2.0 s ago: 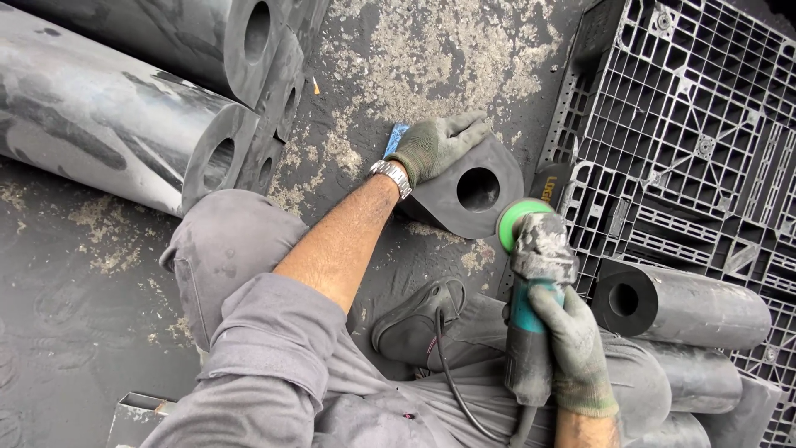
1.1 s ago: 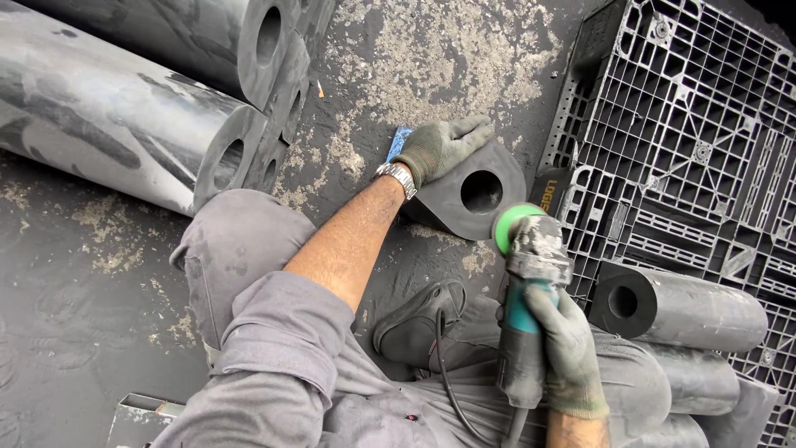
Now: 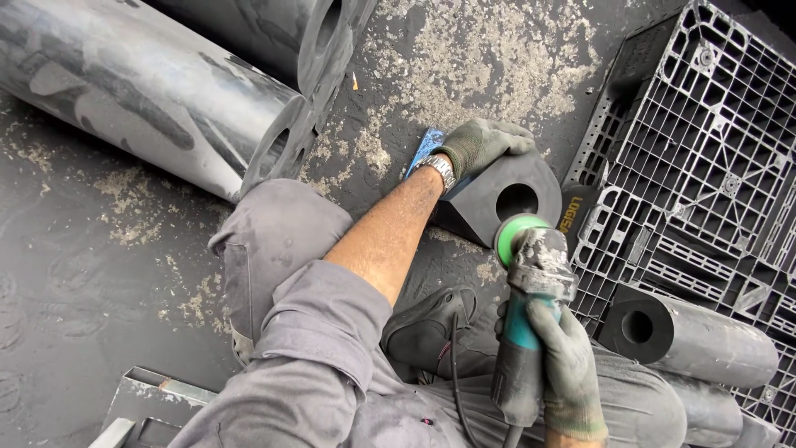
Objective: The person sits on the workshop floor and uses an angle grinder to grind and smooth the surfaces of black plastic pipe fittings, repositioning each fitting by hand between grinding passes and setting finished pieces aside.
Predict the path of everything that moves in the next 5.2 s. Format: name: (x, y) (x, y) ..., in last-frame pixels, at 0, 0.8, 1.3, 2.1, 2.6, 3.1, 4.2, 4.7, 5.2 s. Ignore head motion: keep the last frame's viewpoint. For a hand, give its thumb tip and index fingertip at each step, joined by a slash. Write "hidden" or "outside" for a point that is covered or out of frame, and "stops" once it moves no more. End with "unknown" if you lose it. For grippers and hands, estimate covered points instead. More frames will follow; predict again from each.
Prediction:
teal angle grinder with green disc: (529, 311) (629, 367) (607, 351) (578, 333) (465, 257) (418, 258) (411, 261) (454, 273) (452, 271)
black D-shaped pipe fitting: (498, 199) (535, 227) (545, 229) (492, 198) (524, 203) (524, 203) (496, 194) stops
left hand: (526, 147)/(530, 141) (530, 157)/(522, 136) (509, 254)/(506, 223) (430, 130)/(406, 145) (472, 100)/(464, 103) (524, 143)/(513, 130) (440, 179)/(438, 180) (442, 176)/(442, 179) (445, 175)/(454, 176)
right hand: (538, 304)/(516, 300) (662, 366)/(629, 338) (641, 348)/(607, 326) (575, 333)/(567, 315) (452, 254)/(461, 246) (402, 260)/(413, 251) (393, 263)/(405, 254) (441, 267)/(448, 263) (443, 265)/(447, 261)

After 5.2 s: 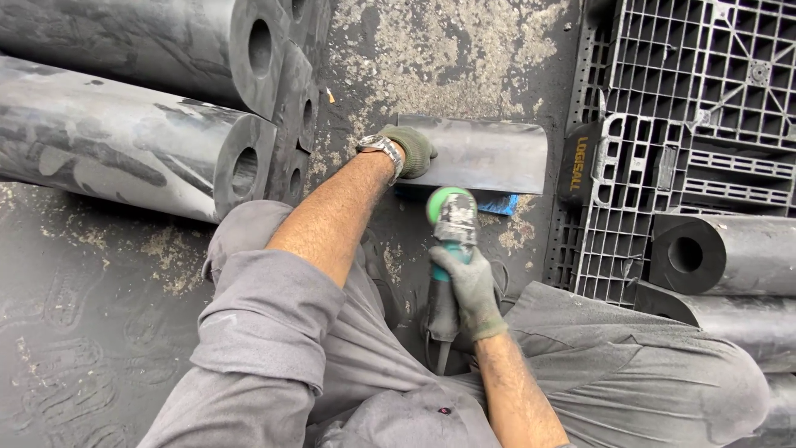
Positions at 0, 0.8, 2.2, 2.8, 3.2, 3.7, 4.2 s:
teal angle grinder with green disc: (450, 255) (481, 257) (751, 271) (775, 269) (758, 280) (753, 267) (743, 269)
black D-shaped pipe fitting: (470, 158) (470, 160) (468, 150) (451, 160) (421, 158) (410, 125) (395, 115)
left hand: (419, 162)/(432, 160) (418, 162)/(432, 159) (498, 184)/(516, 163) (509, 209)/(520, 187) (426, 199)/(461, 166) (422, 144)/(424, 149) (416, 145)/(396, 101)
right hand: (436, 252)/(444, 246) (471, 247)/(477, 243) (791, 265)/(752, 255) outside/(765, 242) (782, 274)/(750, 249) (771, 251)/(747, 234) (762, 255)/(734, 241)

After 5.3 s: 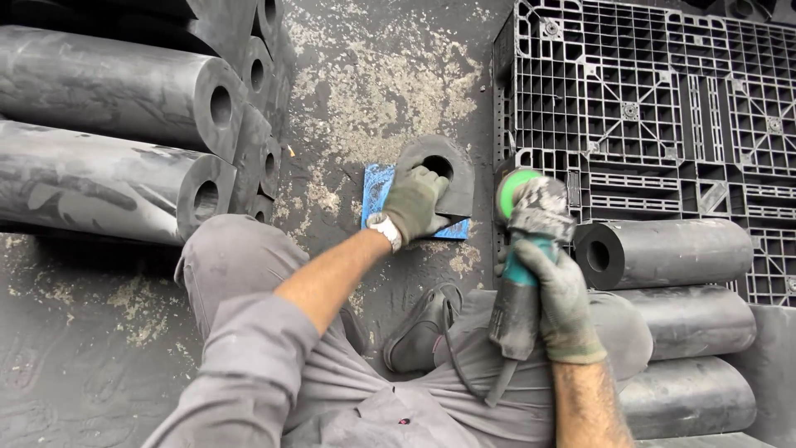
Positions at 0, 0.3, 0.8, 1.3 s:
teal angle grinder with green disc: (527, 261) (485, 277) (476, 279) (477, 275)
left hand: (450, 221)/(439, 186) (454, 288)/(459, 277) (466, 323)/(474, 296) (471, 301)/(469, 328)
right hand: (523, 243)/(514, 242) (487, 261)/(475, 262) (475, 264)/(471, 266) (477, 265)/(476, 263)

